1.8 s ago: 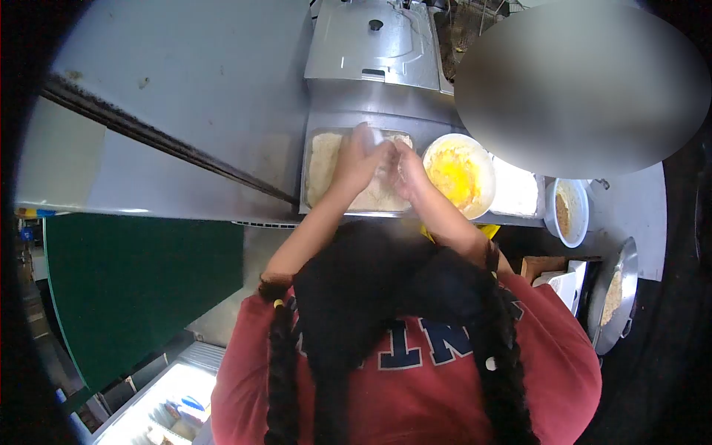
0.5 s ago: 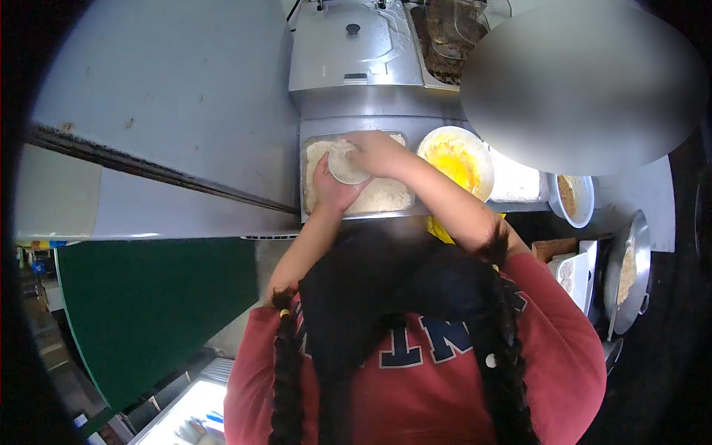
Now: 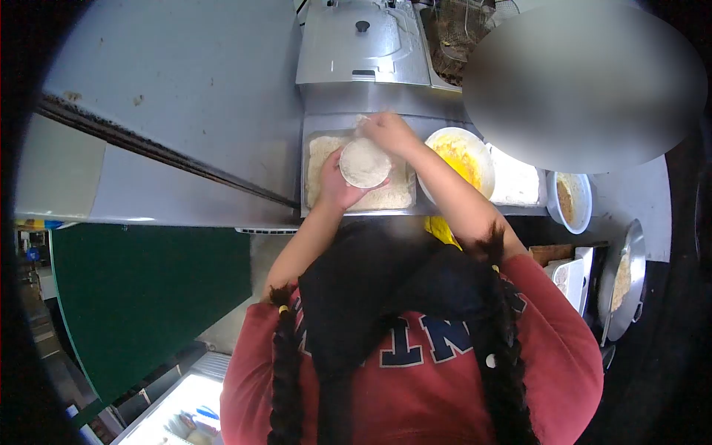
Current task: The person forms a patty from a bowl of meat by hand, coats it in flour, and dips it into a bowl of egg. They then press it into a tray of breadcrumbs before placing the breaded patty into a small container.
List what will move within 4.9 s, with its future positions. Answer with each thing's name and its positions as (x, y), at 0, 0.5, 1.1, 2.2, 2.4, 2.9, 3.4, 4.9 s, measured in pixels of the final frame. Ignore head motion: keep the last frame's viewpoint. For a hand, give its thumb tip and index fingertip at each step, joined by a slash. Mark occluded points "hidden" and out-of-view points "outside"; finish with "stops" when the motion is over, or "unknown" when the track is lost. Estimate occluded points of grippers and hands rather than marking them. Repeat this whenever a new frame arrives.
small round white container: (365, 162) (368, 164) (373, 176) (378, 178) (378, 177) (383, 179) (375, 173) (368, 171)
breaded patty: (365, 162) (368, 164) (374, 175) (378, 178) (378, 178) (383, 181) (375, 181) (368, 172)
left hand: (342, 146)/(370, 138) (341, 142)/(376, 143) (349, 144)/(390, 159) (347, 141)/(391, 158) (353, 141)/(395, 164) (361, 143)/(402, 158) (349, 140)/(386, 148) (346, 141)/(377, 146)
right hand: (359, 121)/(362, 127) (364, 119)/(369, 130) (354, 133)/(359, 143) (367, 130)/(367, 142) (355, 133)/(359, 141) (356, 143)/(363, 146) (355, 142)/(362, 147) (353, 142)/(348, 134)

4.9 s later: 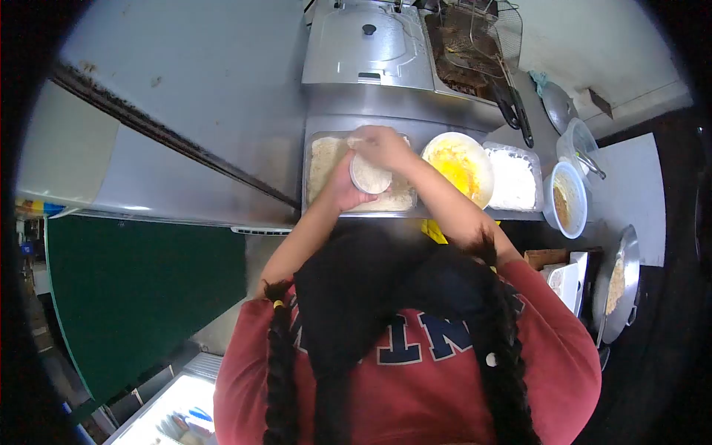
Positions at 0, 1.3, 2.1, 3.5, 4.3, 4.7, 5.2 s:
small round white container: (370, 172) (378, 175) (376, 178) (382, 179) (381, 184) (380, 180) (382, 173)
breaded patty: (372, 174) (379, 176) (376, 180) (382, 182) (381, 185) (378, 185) hidden
left hand: (350, 142)/(380, 148) (344, 143)/(389, 151) (351, 145)/(392, 157) (350, 146)/(399, 163) (355, 149)/(397, 169) (355, 148)/(396, 162) (362, 135)/(400, 146)
right hand: (358, 143)/(353, 135) (370, 129)/(373, 139) (363, 138)/(370, 149) (364, 143)/(372, 148) (357, 145)/(366, 153) (358, 145)/(362, 146) (360, 138)/(353, 113)

